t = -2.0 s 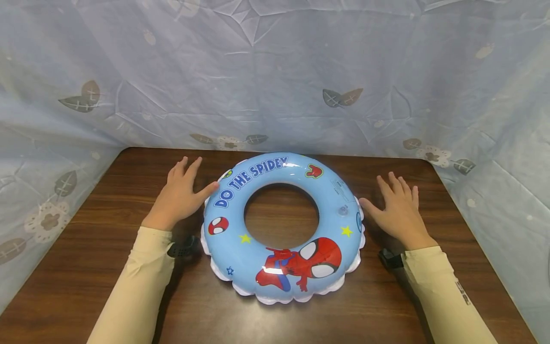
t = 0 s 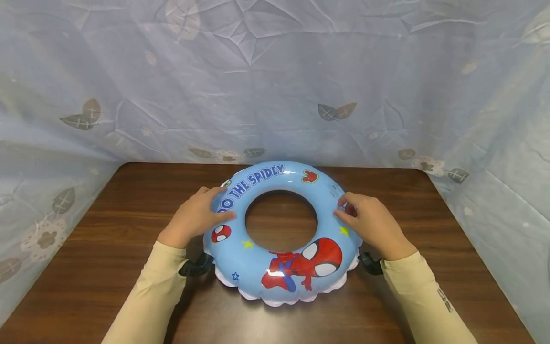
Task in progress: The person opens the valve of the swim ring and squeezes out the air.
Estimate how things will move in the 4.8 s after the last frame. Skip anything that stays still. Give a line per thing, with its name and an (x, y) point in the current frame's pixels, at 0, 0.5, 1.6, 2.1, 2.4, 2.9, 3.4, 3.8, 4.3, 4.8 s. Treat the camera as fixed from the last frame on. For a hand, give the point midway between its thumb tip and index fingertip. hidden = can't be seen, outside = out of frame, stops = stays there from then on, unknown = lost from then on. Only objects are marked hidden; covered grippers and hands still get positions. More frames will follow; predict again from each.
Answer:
left hand: (229, 201) (230, 201) (230, 201) (230, 201) (229, 201) (230, 201) (230, 201) (230, 201) (230, 199) (234, 191)
right hand: (336, 214) (337, 214) (336, 212) (337, 211) (338, 211) (338, 210) (342, 205) (347, 204) (348, 206) (344, 208)

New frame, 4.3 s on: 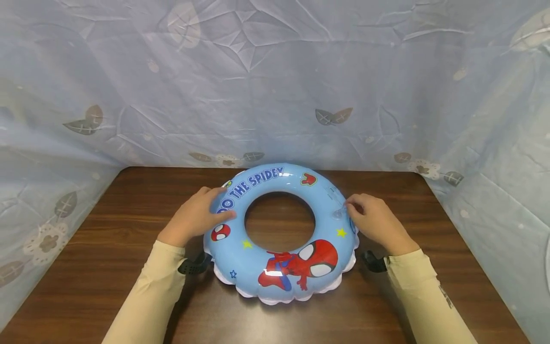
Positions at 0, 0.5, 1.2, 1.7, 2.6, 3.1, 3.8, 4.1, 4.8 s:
left hand: (229, 202) (234, 194) (232, 200) (230, 200) (284, 265) stops
right hand: (345, 208) (341, 210) (337, 202) (339, 198) (294, 257) (292, 264) stops

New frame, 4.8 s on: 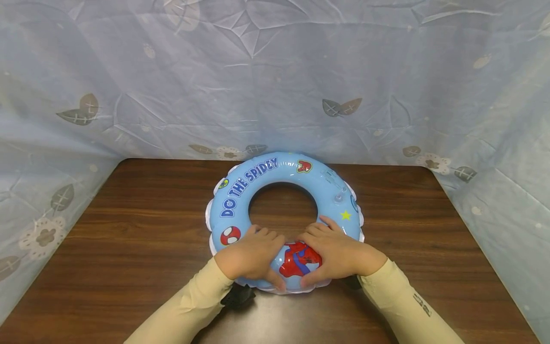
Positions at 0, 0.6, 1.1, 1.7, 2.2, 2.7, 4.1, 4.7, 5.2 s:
left hand: (284, 266) (285, 265) (284, 265) (284, 265) (285, 264) (284, 264) (286, 256) (255, 221) (257, 222)
right hand: (296, 262) (296, 262) (296, 262) (296, 261) (296, 261) (295, 260) (299, 252) (316, 245) (314, 244)

